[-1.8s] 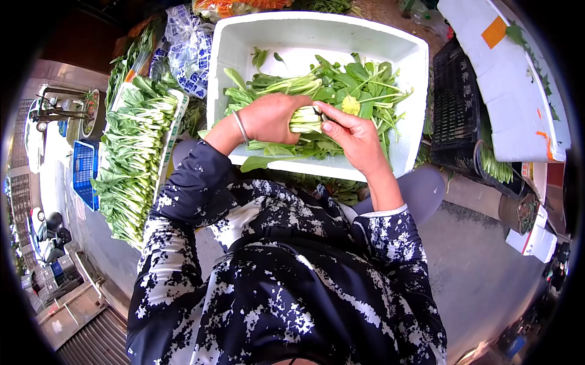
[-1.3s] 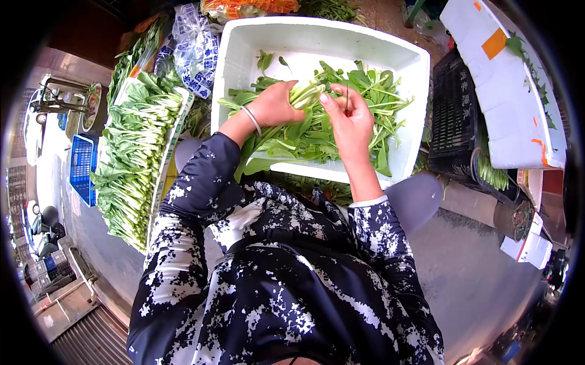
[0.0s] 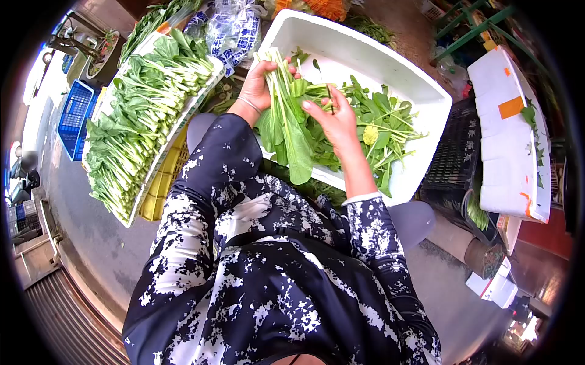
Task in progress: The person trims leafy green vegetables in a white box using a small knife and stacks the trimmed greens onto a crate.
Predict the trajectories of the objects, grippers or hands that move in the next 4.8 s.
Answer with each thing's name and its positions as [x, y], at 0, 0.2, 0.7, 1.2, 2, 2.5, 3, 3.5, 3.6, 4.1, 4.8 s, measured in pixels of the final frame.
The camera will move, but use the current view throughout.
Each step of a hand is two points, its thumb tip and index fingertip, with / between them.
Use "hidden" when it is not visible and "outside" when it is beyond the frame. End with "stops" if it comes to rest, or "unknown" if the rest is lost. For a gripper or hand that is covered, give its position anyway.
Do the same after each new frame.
small knife with dark blade: [330, 96] [316, 84] [418, 149] [351, 77] [387, 141] [384, 126] [426, 148] [369, 110] [401, 109] hidden hidden
bunch of leafy greens: [286, 114] [284, 115] [264, 109] [258, 111] [312, 129] [311, 125] [319, 133] [308, 148] [307, 132] [324, 147] [260, 41]
left hand: [275, 64]/[291, 60] [267, 67]/[285, 60] [232, 69]/[249, 59] [226, 67]/[239, 60] [361, 123]/[361, 111] [365, 135]/[367, 119] [371, 122]/[373, 110] [351, 168]/[358, 149] [345, 162]/[356, 141] [344, 192]/[355, 195] [226, 128]/[229, 102]
right hand: [306, 104]/[324, 89] [295, 90]/[305, 84] [401, 131]/[403, 139] [334, 81]/[335, 81] [395, 121]/[374, 118] [386, 137]/[380, 122] [422, 148]/[422, 144] [367, 110]/[359, 115] [396, 113]/[384, 111] [358, 143]/[333, 148] [218, 68]/[223, 59]

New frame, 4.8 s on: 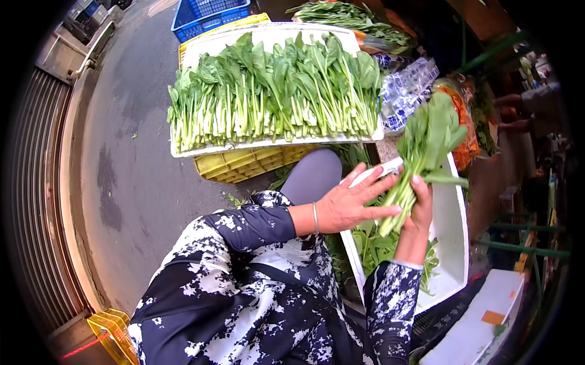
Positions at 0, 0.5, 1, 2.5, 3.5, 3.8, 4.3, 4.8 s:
small knife with dark blade: hidden hidden hidden [406, 286] [411, 277] [433, 290] [430, 305] [423, 313]
bunch of leafy greens: [422, 157] [300, 81] [325, 80] [325, 80] [325, 80] [325, 80] [325, 80] hidden
bunch of thick-stemmed leafy greens: hidden hidden hidden [401, 213] [414, 225] [421, 254] [410, 269] [401, 280]
left hand: [366, 210]/[396, 210] [269, 116]/[271, 91] [311, 73]/[314, 49] [405, 240]/[419, 217] [419, 243]/[434, 226] [427, 275]/[443, 260] [413, 293]/[431, 284] [403, 302]/[419, 294]
right hand: [412, 177]/[410, 161] [283, 87]/[324, 65] [284, 180]/[282, 175] [404, 285]/[406, 281] [409, 277]/[410, 274] [432, 294]/[432, 281] [426, 311]/[434, 301] [420, 320]/[432, 307]

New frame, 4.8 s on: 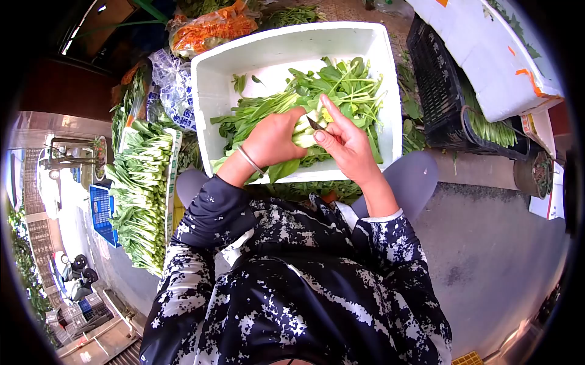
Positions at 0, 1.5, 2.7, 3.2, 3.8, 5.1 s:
small knife with dark blade: [314, 124] [324, 119] [343, 127] [321, 110] hidden [334, 115]
bunch of thick-stemmed leafy greens: [276, 144] [283, 135] [235, 110] [305, 124] [246, 128] [143, 168]
left hand: [304, 148]/[304, 120] [315, 132]/[302, 102] [255, 88]/[237, 87] [267, 160]/[268, 140] [255, 136]/[257, 123] [145, 180]/[131, 175]
right hand: [318, 133]/[322, 103] [328, 128]/[323, 115] [327, 131]/[325, 135] [299, 112]/[290, 114] [267, 205]/[268, 207] [323, 129]/[321, 128]

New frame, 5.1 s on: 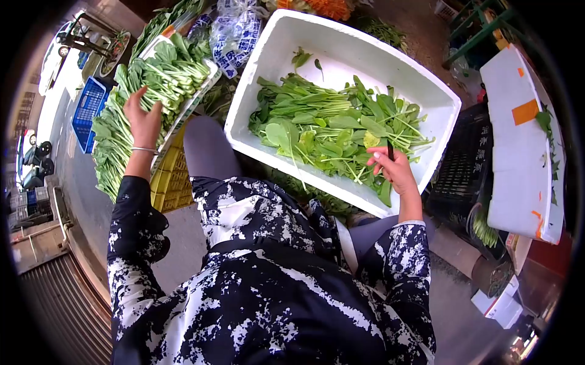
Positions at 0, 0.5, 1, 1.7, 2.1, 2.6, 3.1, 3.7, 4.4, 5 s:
small knife with dark blade: [390, 151] [382, 141] [379, 139] [379, 138] [378, 139] [372, 144] [385, 129] hidden hidden [402, 173]
bunch of thin-stemmed leafy greens: [300, 100] [300, 100] [300, 100] [309, 102] [311, 106] [303, 109] [320, 126] [320, 132] [320, 169] [343, 160]
left hand: [158, 102]/[145, 88] [338, 115]/[336, 103] [339, 123]/[339, 105] [333, 122]/[337, 106] [329, 129]/[341, 109] [331, 110]/[337, 88] [358, 136]/[370, 116] [360, 152]/[372, 139] [356, 197]/[368, 186] [383, 177]/[389, 160]
right hand: [375, 157]/[370, 153] [375, 143]/[377, 136] [376, 142]/[376, 136] [375, 142]/[375, 137] [374, 143]/[375, 138] [367, 147]/[371, 137] [385, 146]/[386, 109] [401, 149]/[398, 130] [397, 178]/[401, 148] [395, 185]/[409, 157]

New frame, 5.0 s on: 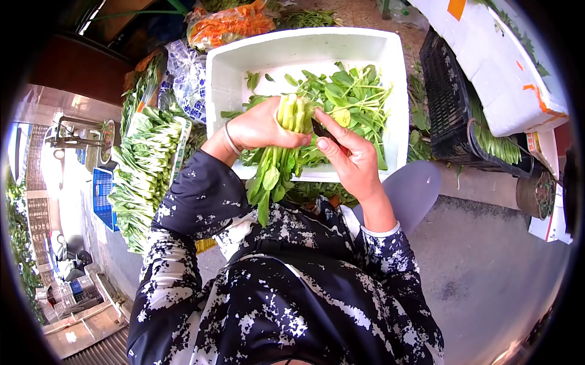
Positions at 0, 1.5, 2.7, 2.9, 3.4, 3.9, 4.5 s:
small knife with dark blade: [321, 130] [309, 112] [299, 155] [300, 160] [343, 130] hidden hidden
bunch of thin-stemmed leafy greens: [281, 146] [260, 126] [279, 143] [279, 145] [276, 145] [273, 151] [274, 151]
left hand: [307, 142]/[310, 125] [304, 119]/[293, 105] [268, 191]/[257, 161] [260, 172]/[258, 170] [256, 157]/[258, 163] [246, 175]/[252, 170] [253, 173]/[255, 174]
right hand: [319, 143]/[320, 113] [308, 124]/[322, 98] [292, 162]/[292, 163] [294, 165]/[297, 164] [336, 130]/[356, 125] [293, 164]/[303, 166] [315, 152]/[317, 156]

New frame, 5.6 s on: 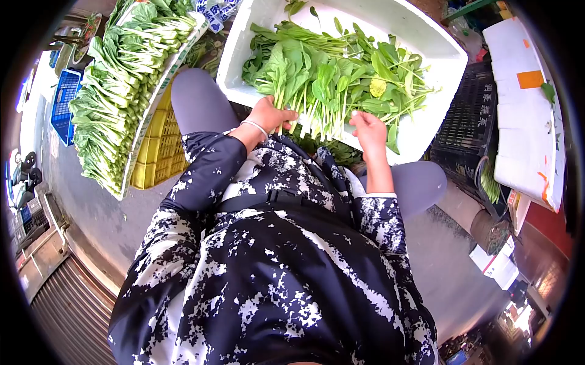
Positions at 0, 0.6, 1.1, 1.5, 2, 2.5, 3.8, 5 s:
small knife with dark blade: hidden hidden hidden [330, 121] [333, 113] hidden [345, 118] hidden
left hand: [297, 114]/[282, 108] [296, 116]/[287, 108] [295, 115]/[291, 107] [293, 112]/[289, 105] [314, 111]/[314, 114] [287, 131]/[289, 125] [311, 109]/[309, 103] [319, 113]/[313, 110]
right hand: [352, 113]/[352, 115] [308, 113]/[312, 115] [341, 124]/[347, 124] [330, 130]/[339, 126] [317, 121]/[320, 121] [379, 110]/[380, 109] [334, 129]/[344, 132] [325, 119]/[325, 123]

